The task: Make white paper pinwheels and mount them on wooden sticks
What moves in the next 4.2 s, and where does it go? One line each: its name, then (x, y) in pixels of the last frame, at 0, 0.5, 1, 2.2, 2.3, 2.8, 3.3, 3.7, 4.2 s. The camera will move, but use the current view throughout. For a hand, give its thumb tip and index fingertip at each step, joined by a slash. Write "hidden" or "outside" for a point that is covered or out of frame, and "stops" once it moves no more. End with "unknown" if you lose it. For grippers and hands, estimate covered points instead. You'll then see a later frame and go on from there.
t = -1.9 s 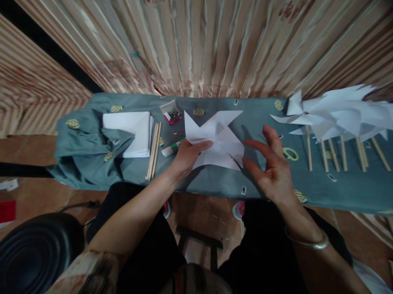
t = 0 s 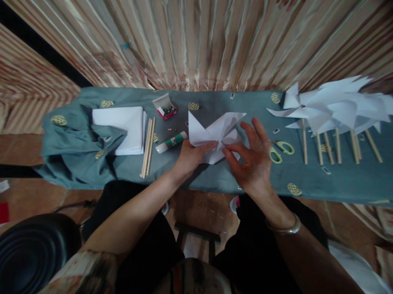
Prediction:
white paper pinwheel: (219, 140) (218, 142) (215, 138) (129, 99) (122, 99) (117, 99) (127, 102) (143, 100) (185, 119)
left hand: (219, 143)/(214, 139) (219, 144)/(215, 140) (214, 140)/(212, 137) (132, 106)/(123, 97) (126, 103)/(117, 96) (117, 99)/(106, 85) (125, 103)/(127, 100) (141, 100)/(142, 100) (186, 124)/(184, 124)
right hand: (226, 150)/(223, 153) (225, 150)/(223, 155) (225, 149)/(223, 150) (219, 140)/(214, 136) (214, 142)/(209, 138) (176, 127)/(176, 129) (174, 131)/(172, 133) (176, 131)/(174, 133) (228, 136)/(233, 136)

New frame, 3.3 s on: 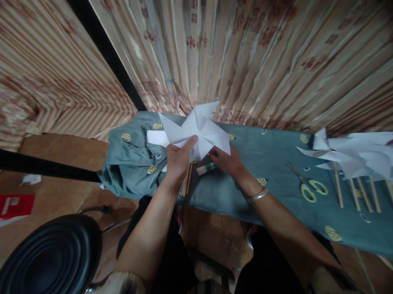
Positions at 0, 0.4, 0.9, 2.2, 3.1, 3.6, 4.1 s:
white paper pinwheel: (198, 134) (209, 133) (235, 150) (255, 164) (256, 168) stops
left hand: (199, 135)/(195, 131) (210, 134)/(206, 132) (236, 154)/(233, 153) (257, 170)/(255, 168) (258, 172)/(254, 172) stops
right hand: (213, 154)/(210, 156) (216, 155)/(213, 156) (273, 169)/(275, 169) (263, 176)/(261, 174) stops

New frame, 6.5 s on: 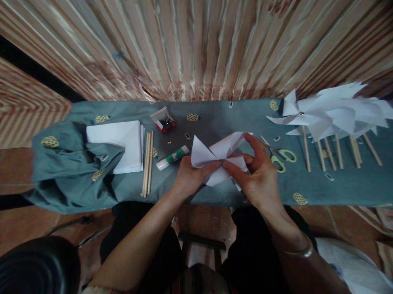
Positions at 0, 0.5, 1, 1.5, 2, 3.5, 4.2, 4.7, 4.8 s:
white paper pinwheel: (220, 159) (219, 157) (217, 156) (218, 158) (218, 159) (218, 157) (217, 157) (218, 165) (219, 167)
left hand: (221, 163)/(216, 160) (220, 161)/(216, 159) (218, 160)/(213, 161) (218, 160)/(211, 165) (217, 160)/(211, 167) (218, 161)/(213, 158) (217, 161)/(212, 156) (219, 168)/(214, 167) (219, 172)/(216, 169)
right hand: (224, 162)/(243, 135) (222, 160)/(240, 136) (220, 159)/(235, 136) (219, 159)/(232, 139) (219, 160)/(229, 144) (218, 160)/(230, 144) (218, 163)/(224, 158) (220, 169)/(220, 168) (223, 171)/(221, 171)

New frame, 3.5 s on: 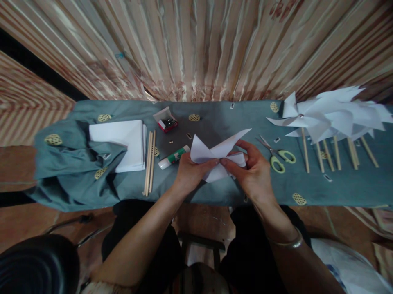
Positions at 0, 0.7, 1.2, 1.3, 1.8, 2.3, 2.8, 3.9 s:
white paper pinwheel: (219, 157) (218, 157) (220, 165) (221, 166) (227, 177) (223, 182) (223, 186) (263, 179)
wooden stick: (153, 161) (153, 161) (153, 161) (153, 161) (153, 161) (151, 160) (153, 163) (227, 167)
left hand: (220, 161)/(214, 158) (219, 161)/(214, 156) (221, 167)/(216, 166) (221, 171)/(218, 169) (193, 166)/(195, 154) (155, 155)/(155, 155) (154, 156)/(156, 150) (224, 170)/(225, 172)
right hand: (220, 159)/(231, 144) (220, 163)/(225, 158) (221, 168)/(222, 168) (225, 171)/(222, 170) (244, 188)/(228, 174) (239, 191)/(227, 176) (239, 192)/(226, 180) (268, 174)/(263, 168)

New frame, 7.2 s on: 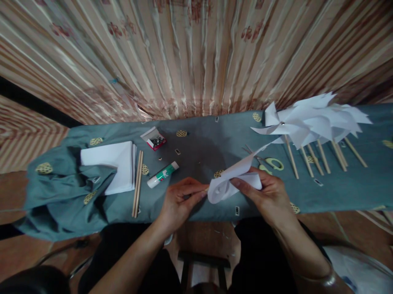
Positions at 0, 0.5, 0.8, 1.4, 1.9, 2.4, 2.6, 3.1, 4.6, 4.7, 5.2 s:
white paper pinwheel: (232, 180) (229, 179) (227, 177) (222, 171) (220, 176) (217, 191) (211, 194) (217, 198) (215, 203) stops
wooden stick: (203, 192) (202, 191) (200, 191) (199, 187) (194, 195) (197, 232) (197, 252) (205, 271) (207, 258) stops
left hand: (208, 191)/(212, 188) (206, 191)/(211, 192) (207, 191)/(209, 197) (203, 189)/(208, 184) (202, 193)/(205, 198) (209, 223)/(209, 226) (210, 231)/(208, 233) (219, 247)/(217, 245) (215, 239)/(214, 232) stops
right hand: (232, 180)/(232, 176) (229, 179)/(230, 177) (227, 178)/(227, 174) (224, 172)/(224, 171) (223, 178)/(223, 173) (222, 190)/(226, 187) (216, 193)/(219, 189) (222, 198)/(226, 196) (215, 201)/(214, 195) (215, 201)/(213, 195) (215, 203)/(216, 197)

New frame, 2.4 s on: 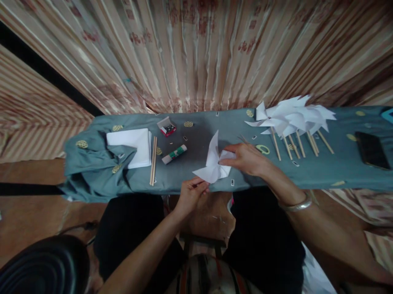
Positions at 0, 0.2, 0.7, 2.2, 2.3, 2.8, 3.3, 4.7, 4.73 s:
white paper pinwheel: (217, 163) (212, 167) (217, 167) (214, 178) stops
wooden stick: (202, 189) (202, 202) (209, 208) (208, 210) (208, 211) (209, 210) stops
left hand: (211, 182)/(211, 186) (212, 187)/(210, 191) (218, 190)/(217, 195) (215, 195)/(214, 195) (215, 195)/(214, 194) (216, 195)/(214, 194) (216, 195)/(218, 196) (215, 191)/(220, 196) (215, 191)/(220, 196)
right hand: (221, 161)/(224, 161) (216, 165)/(218, 164) (221, 166)/(224, 165) (215, 175)/(214, 172) (215, 175)/(213, 172) (215, 176)/(216, 172) (215, 176)/(215, 174) (214, 175)/(219, 172) (213, 175)/(219, 172)

